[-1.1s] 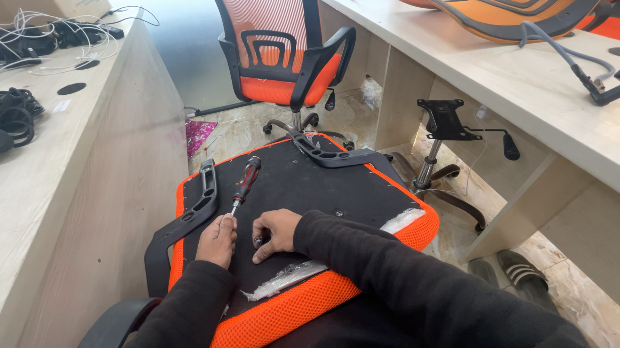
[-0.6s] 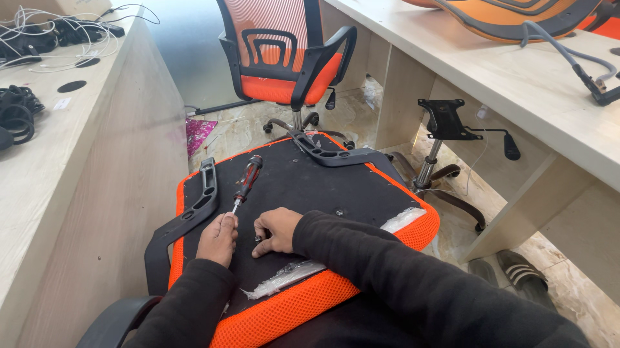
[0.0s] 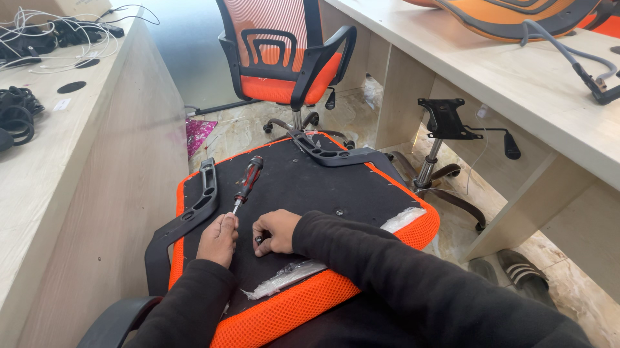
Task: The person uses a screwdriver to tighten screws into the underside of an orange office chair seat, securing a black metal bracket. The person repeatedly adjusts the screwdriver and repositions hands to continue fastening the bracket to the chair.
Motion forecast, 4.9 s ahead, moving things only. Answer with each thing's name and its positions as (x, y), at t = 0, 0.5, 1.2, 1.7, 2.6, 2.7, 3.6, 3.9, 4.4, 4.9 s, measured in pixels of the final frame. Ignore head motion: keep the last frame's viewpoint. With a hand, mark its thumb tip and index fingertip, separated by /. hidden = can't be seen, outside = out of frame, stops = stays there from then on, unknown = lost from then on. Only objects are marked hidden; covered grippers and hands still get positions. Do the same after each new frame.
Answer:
right hand: (252, 257)/(258, 249) (257, 259)/(267, 245) (254, 260)/(255, 243) (249, 259)/(255, 241) (252, 256)/(266, 241) (253, 257)/(259, 240) (254, 259)/(265, 241) (253, 254)/(258, 247) (255, 256)/(269, 242) (252, 254)/(256, 247)

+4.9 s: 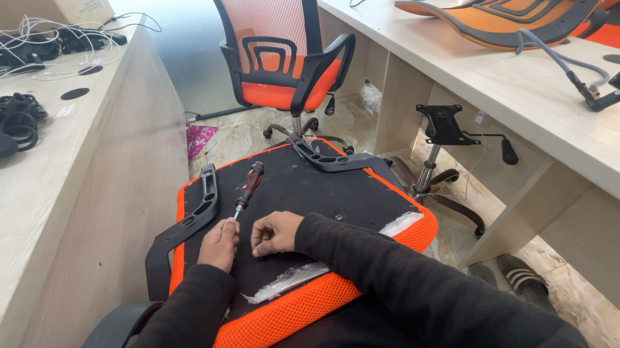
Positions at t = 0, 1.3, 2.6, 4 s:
red and black screwdriver: (247, 192) (246, 192) (247, 193) (265, 186)
left hand: (230, 220)/(239, 234) (230, 219)/(238, 232) (231, 220)/(239, 234) (259, 226)/(255, 210)
right hand: (252, 258)/(256, 251) (255, 259)/(258, 246) (253, 258)/(253, 248) (251, 208)/(242, 217)

